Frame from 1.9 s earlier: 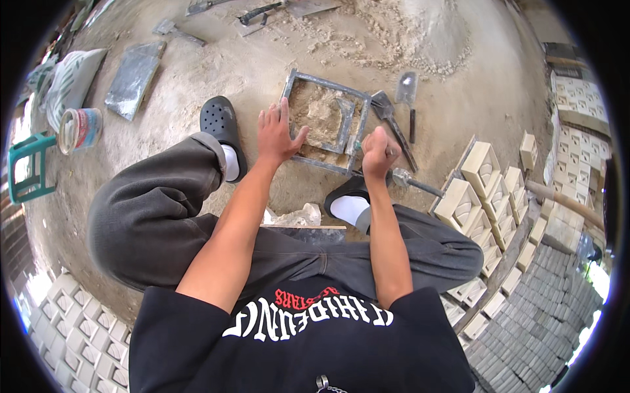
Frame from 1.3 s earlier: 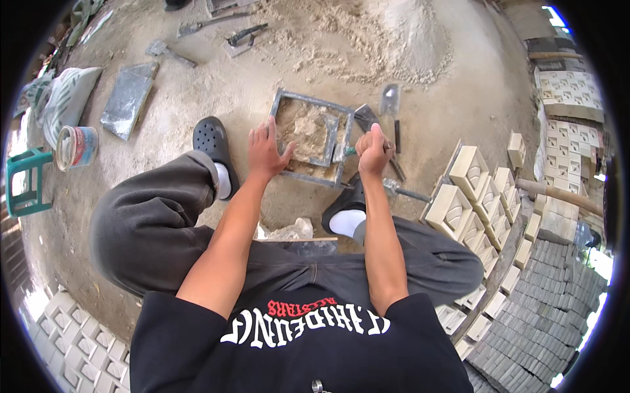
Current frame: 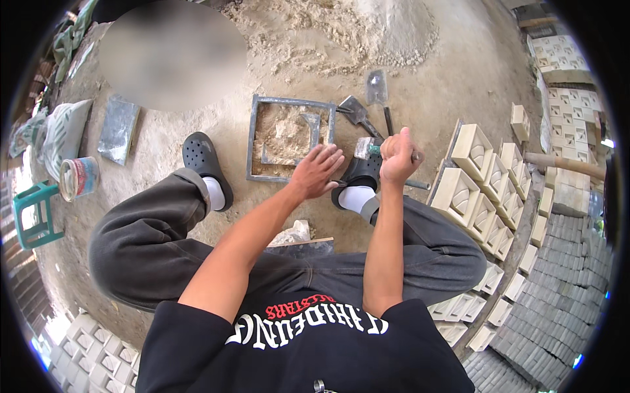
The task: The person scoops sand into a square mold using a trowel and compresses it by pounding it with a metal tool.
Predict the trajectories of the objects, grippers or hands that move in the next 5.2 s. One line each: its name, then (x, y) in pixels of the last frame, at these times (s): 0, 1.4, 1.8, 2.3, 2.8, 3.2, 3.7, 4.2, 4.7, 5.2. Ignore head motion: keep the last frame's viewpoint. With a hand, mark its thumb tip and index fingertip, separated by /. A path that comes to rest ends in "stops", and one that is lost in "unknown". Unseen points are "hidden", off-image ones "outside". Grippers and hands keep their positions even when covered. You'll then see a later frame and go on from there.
metal tamping tool with teal neck: (382, 151) (329, 141) (333, 146) (329, 148) (330, 164) (336, 152) (348, 148) (346, 138) (341, 123) (342, 112)
left hand: (339, 186)/(344, 158) (258, 138)/(255, 135) (259, 139)/(257, 140) (258, 137)/(257, 140) (259, 137)/(257, 141) (259, 138)/(257, 141) (256, 138)/(255, 141) stops
right hand: (408, 129)/(399, 158) (326, 116)/(330, 140) (324, 119)/(330, 142) (323, 123)/(328, 148) (328, 138)/(331, 163) (356, 127)/(354, 153) (364, 124)/(358, 150) (350, 111)/(345, 135) (348, 94)/(347, 120) (350, 83)/(350, 113)

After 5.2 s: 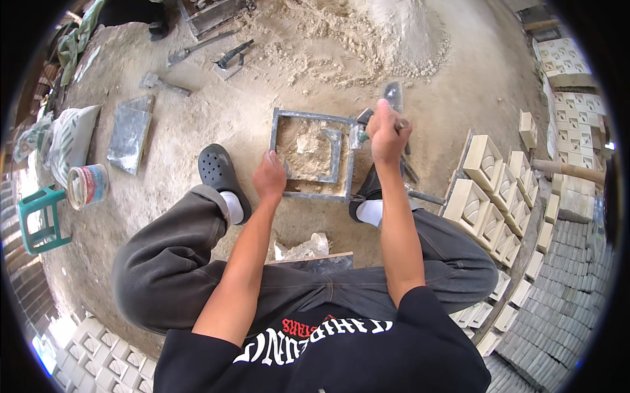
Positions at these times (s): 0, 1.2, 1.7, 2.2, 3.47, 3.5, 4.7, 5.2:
metal tamping tool with teal neck: (370, 133) (369, 141) (368, 145) (368, 166) (383, 155) (382, 156) (369, 133) (363, 129)
right hand: (379, 104)/(378, 134) (384, 120)/(379, 147) (383, 122)/(378, 147) (376, 145)/(371, 169) (404, 135)/(398, 163) (406, 135)/(399, 163) (376, 106)/(372, 130) (360, 101)/(361, 125)

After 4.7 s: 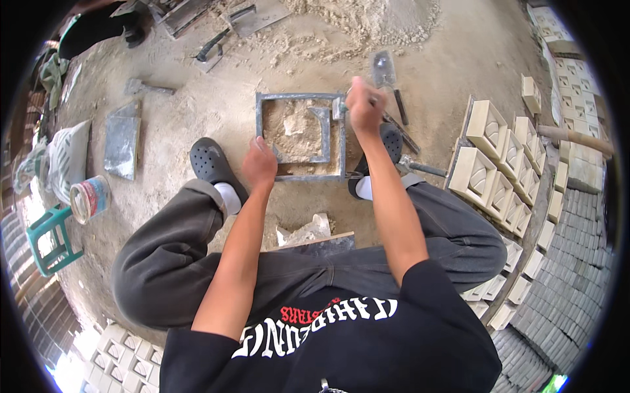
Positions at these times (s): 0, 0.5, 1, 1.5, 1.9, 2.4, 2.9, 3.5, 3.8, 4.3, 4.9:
metal tamping tool with teal neck: (351, 105) (344, 102) (349, 106) (346, 111) (350, 132) (348, 143) (351, 166) (349, 166) (351, 168) (354, 163) (351, 170)
right hand: (355, 76)/(354, 102) (336, 74)/(341, 99) (346, 79)/(349, 104) (349, 85)/(353, 110) (352, 106)/(354, 130) (351, 123)/(357, 147) (356, 147)/(358, 169) (360, 148)/(363, 170) (360, 152)/(362, 173) (359, 144)/(360, 167) (351, 147)/(354, 171)

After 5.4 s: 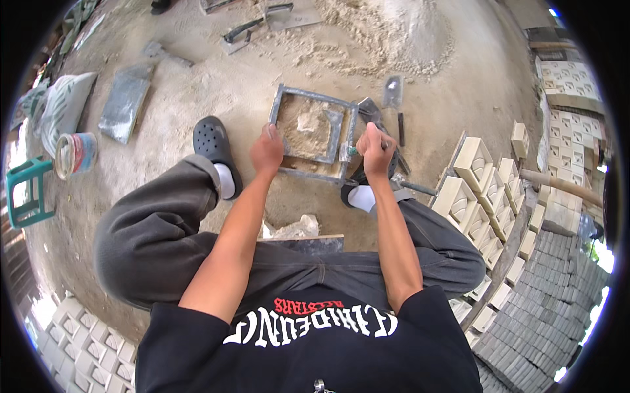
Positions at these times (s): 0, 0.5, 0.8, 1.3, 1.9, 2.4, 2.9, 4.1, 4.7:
metal tamping tool with teal neck: (360, 150) (366, 130) (366, 124) (365, 116) (367, 111) (362, 176) (348, 178) (352, 172) (343, 174)
right hand: (377, 129)/(373, 153) (374, 107)/(370, 130) (370, 101)/(367, 124) (371, 94)/(369, 117) (381, 88)/(378, 111) (408, 163)/(385, 183) (368, 159)/(365, 185) (370, 161)/(368, 186) (350, 166)/(352, 188)

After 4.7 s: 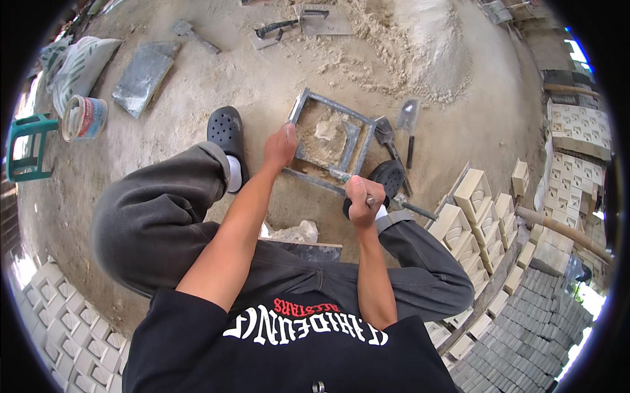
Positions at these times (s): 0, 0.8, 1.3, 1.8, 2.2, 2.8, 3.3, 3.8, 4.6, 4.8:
metal tamping tool with teal neck: (352, 185) (344, 187) (336, 182) (317, 172) (320, 170) (310, 166) (307, 161) (300, 168) stops
left hand: (291, 124)/(291, 125) (293, 124)/(293, 130) (293, 123)/(292, 129) (296, 126)/(294, 132) (294, 124)/(292, 128) (296, 125)/(289, 139) stops
right hand: (361, 178)/(359, 199) (356, 172)/(352, 195) (353, 165)/(347, 192) (336, 155)/(332, 181) (333, 154)/(330, 182) (329, 149)/(321, 175) (321, 143)/(316, 169) (314, 150)/(311, 174) (313, 157)/(308, 176) (318, 154)/(312, 179)

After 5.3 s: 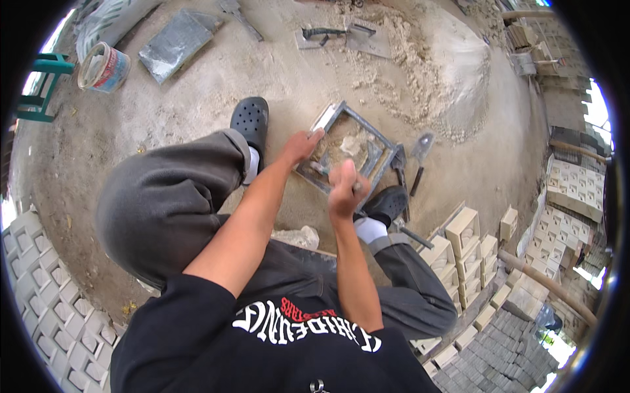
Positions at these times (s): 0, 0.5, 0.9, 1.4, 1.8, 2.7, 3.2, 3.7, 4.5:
metal tamping tool with teal neck: (333, 176) (331, 179) (333, 182) (342, 182) (338, 173) (342, 189) (355, 189) (357, 198) (361, 200)
left hand: (326, 133)/(314, 148) (327, 132)/(314, 148) (330, 131)/(315, 148) (326, 131)/(316, 143) (327, 132)/(317, 147) (326, 134)/(320, 142) (327, 134)/(321, 137) stops
right hand: (349, 168)/(338, 187) (349, 172)/(336, 192) (346, 171)/(336, 192) (356, 164)/(342, 184) (352, 163)/(341, 185) (356, 182)/(345, 199) (365, 183)/(359, 202) (376, 194)/(366, 215) (378, 197)/(367, 214)

